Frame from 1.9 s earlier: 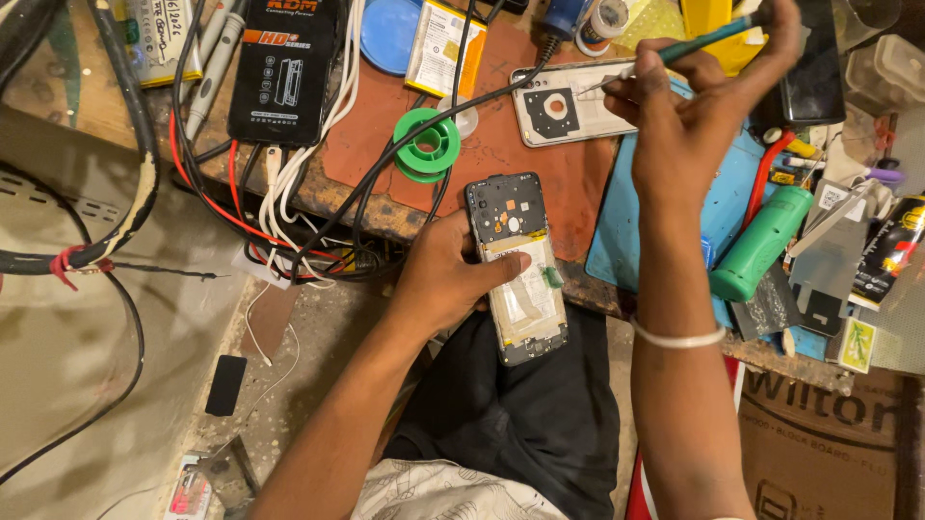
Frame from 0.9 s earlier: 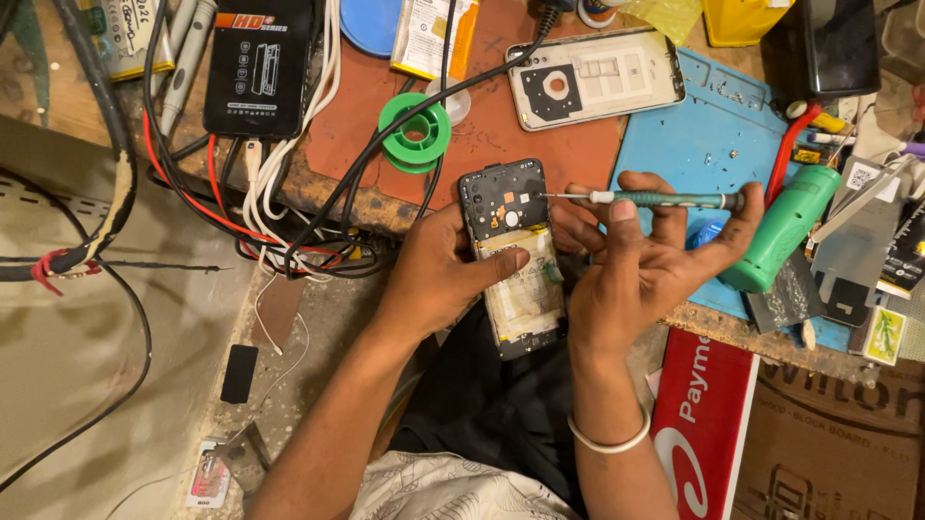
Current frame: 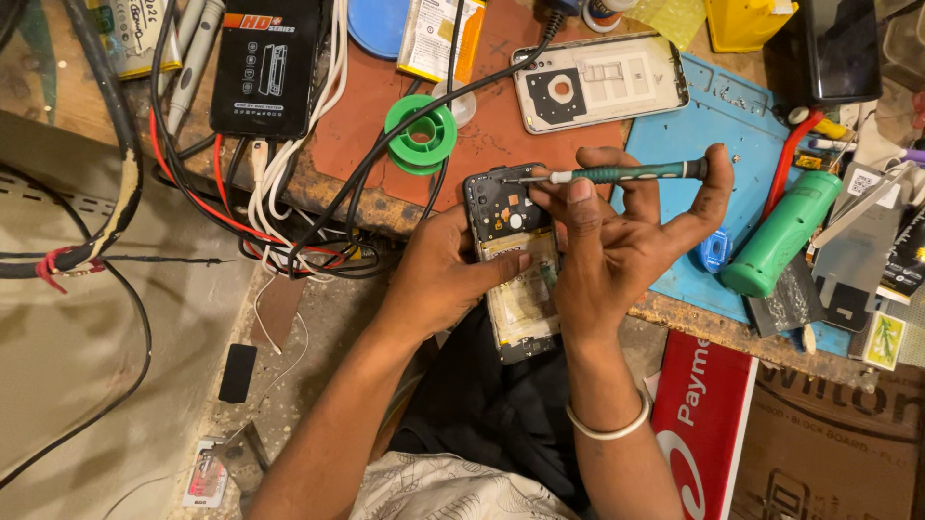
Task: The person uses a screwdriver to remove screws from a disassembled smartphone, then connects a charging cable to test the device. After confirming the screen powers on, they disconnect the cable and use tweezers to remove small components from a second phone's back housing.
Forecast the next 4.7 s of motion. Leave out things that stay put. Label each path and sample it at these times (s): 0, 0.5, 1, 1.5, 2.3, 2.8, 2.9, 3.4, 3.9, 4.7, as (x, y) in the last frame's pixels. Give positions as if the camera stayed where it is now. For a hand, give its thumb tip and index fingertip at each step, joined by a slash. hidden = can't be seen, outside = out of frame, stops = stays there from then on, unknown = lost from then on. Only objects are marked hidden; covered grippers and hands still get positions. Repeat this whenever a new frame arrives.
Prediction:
green precision screwdriver: (610, 173) (607, 174) (600, 176) (599, 178) (587, 182) (557, 158) (563, 151) (563, 130) (558, 137) (562, 145)
right hand: (584, 179)/(710, 157) (578, 182)/(709, 151) (572, 183)/(705, 151) (570, 186)/(699, 161) (560, 194)/(679, 179) (526, 180)/(625, 135) (525, 168)/(629, 109) (523, 162)/(625, 91) (516, 156)/(619, 77) (521, 165)/(627, 94)

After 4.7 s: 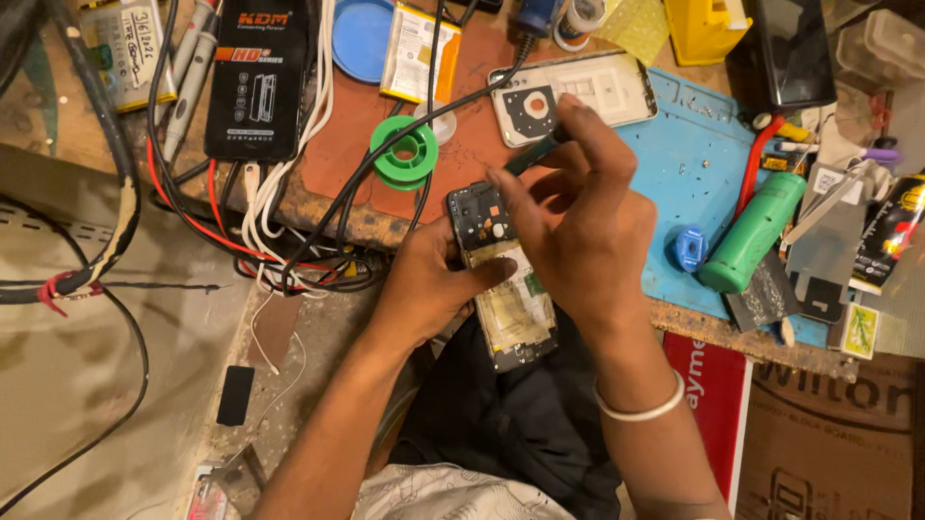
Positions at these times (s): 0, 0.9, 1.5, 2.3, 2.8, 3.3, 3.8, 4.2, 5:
green precision screwdriver: (529, 155) (813, 181) (796, 192) (582, 213) (583, 222) (583, 221) (585, 222) (587, 223) (545, 231)
right hand: (494, 175)/(583, 103) (743, 189)/outside (759, 218)/(870, 188) (558, 222)/(664, 180) (555, 231)/(662, 189) (557, 231)/(663, 188) (557, 232)/(665, 192) (558, 232)/(665, 194) (516, 247)/(589, 208)

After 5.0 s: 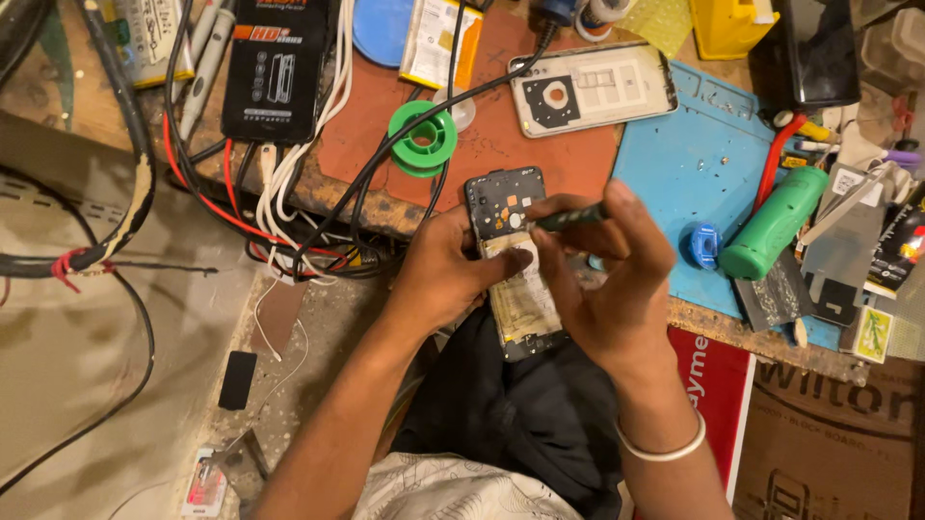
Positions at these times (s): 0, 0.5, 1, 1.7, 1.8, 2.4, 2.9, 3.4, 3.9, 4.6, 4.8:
green precision screwdriver: (567, 218) (568, 206) (560, 204) (558, 212) (559, 213) (723, 184) (852, 130) (852, 128) (651, 227) (637, 226) (637, 226)
left hand: (526, 256)/(525, 222) (522, 259)/(522, 222) (525, 259)/(531, 213) (521, 254)/(522, 220) (521, 258)/(527, 215) (526, 259)/(522, 236) stops
right hand: (534, 235)/(616, 194) (537, 231)/(629, 167) (533, 230)/(615, 173) (532, 234)/(617, 184) (524, 234)/(612, 182) (655, 204)/(803, 180) (817, 164)/outside (819, 152)/outside (632, 224)/(742, 219) (613, 229)/(714, 218) (611, 233)/(713, 221)

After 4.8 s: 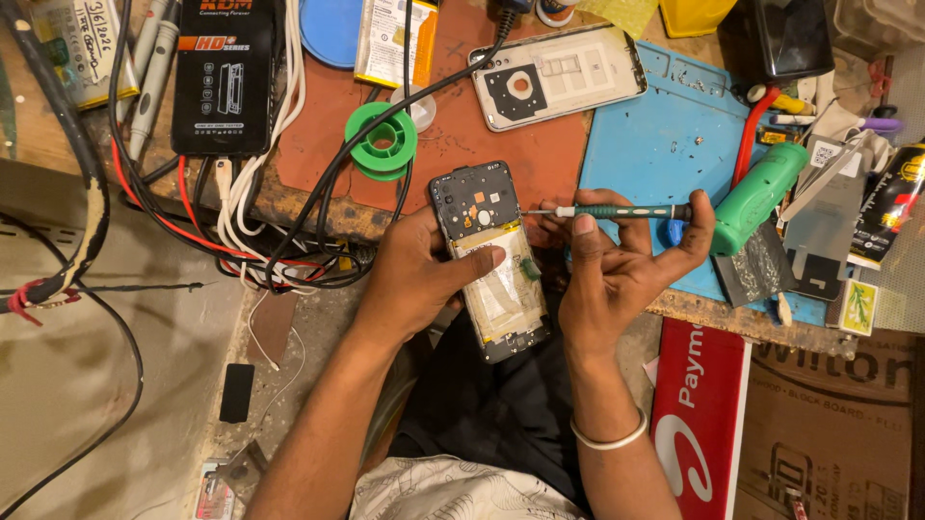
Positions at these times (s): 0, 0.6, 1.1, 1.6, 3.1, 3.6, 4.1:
opened smartphone without back cover: (490, 261) (491, 264) (490, 263) (489, 264) (498, 267) (473, 374) (490, 263)
green precision screwdriver: (608, 211) (577, 189) (584, 185) (571, 175) (582, 289) (500, 371) (594, 274)
left hand: (501, 254)/(493, 231) (502, 256)/(493, 230) (497, 255)/(492, 234) (497, 252)/(494, 225) (470, 277)/(484, 241) (470, 353)/(534, 316) (501, 303)/(512, 266)
right hand: (583, 220)/(685, 201) (556, 212)/(644, 149) (545, 197)/(642, 135) (545, 198)/(647, 119) (531, 295)/(530, 273) (517, 370)/(496, 358) (561, 268)/(538, 252)

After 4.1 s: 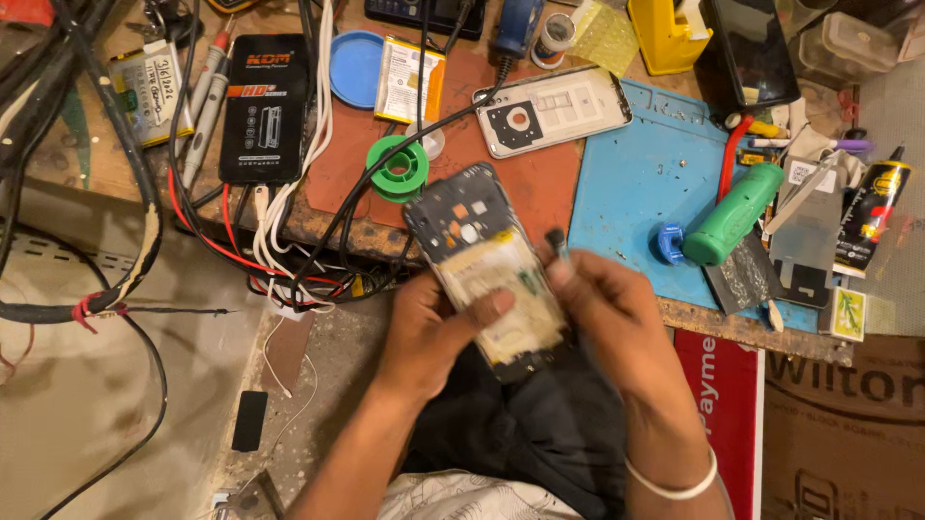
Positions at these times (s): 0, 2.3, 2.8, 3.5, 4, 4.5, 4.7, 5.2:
opened smartphone without back cover: (488, 272) hidden hidden (675, 50) (635, 55) (620, 76) (564, 94) (506, 243)
green precision screwdriver: (561, 253) (576, 195) stops
right hand: (549, 272)/(530, 262) (685, 53)/(668, 65) (675, 51)/(661, 64) (756, 50)/(735, 66) (711, 61)/(708, 70) (699, 90)/(772, 53) (708, 182)/(760, 152) (517, 360)/(579, 289)

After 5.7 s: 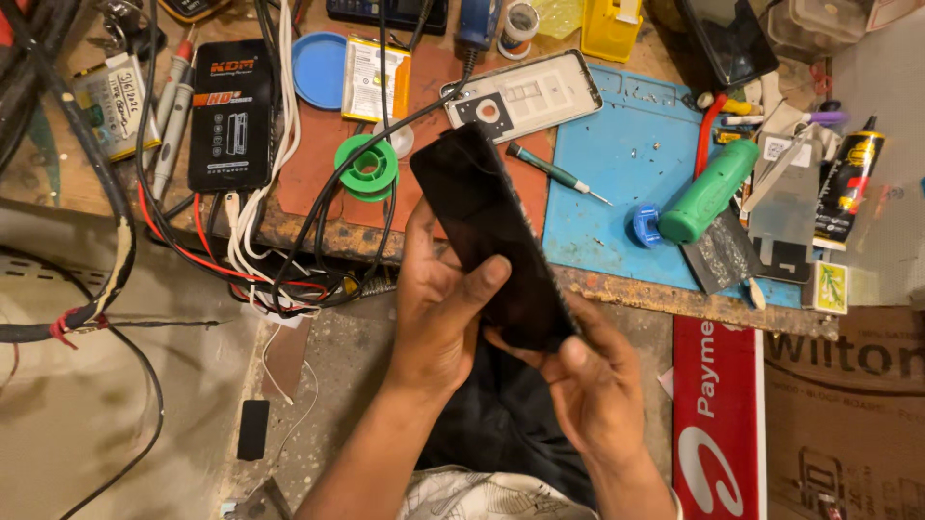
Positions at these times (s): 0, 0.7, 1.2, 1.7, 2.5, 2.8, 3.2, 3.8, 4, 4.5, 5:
opened smartphone without back cover: (494, 238) (493, 292) (489, 289) (492, 290) (494, 289) (496, 288) (496, 289) (496, 290) (496, 289) (496, 289) (464, 262)
left hand: (505, 265)/(455, 175) (504, 317)/(480, 217) (504, 319)/(474, 216) (505, 321)/(475, 217) (508, 322)/(473, 217) (508, 323)/(471, 216) (507, 324)/(469, 216) (508, 325)/(468, 216) (506, 325)/(468, 216) (507, 322)/(470, 215) (491, 279)/(437, 203)
right hand: (564, 344)/(544, 292) (556, 322)/(541, 309) (551, 326)/(542, 313) (551, 328)/(543, 315) (554, 329)/(545, 322) (557, 330)/(546, 322) (559, 332)/(547, 318) (555, 333)/(545, 319) (556, 331)/(546, 317) (557, 331)/(544, 318) (548, 303)/(535, 280)

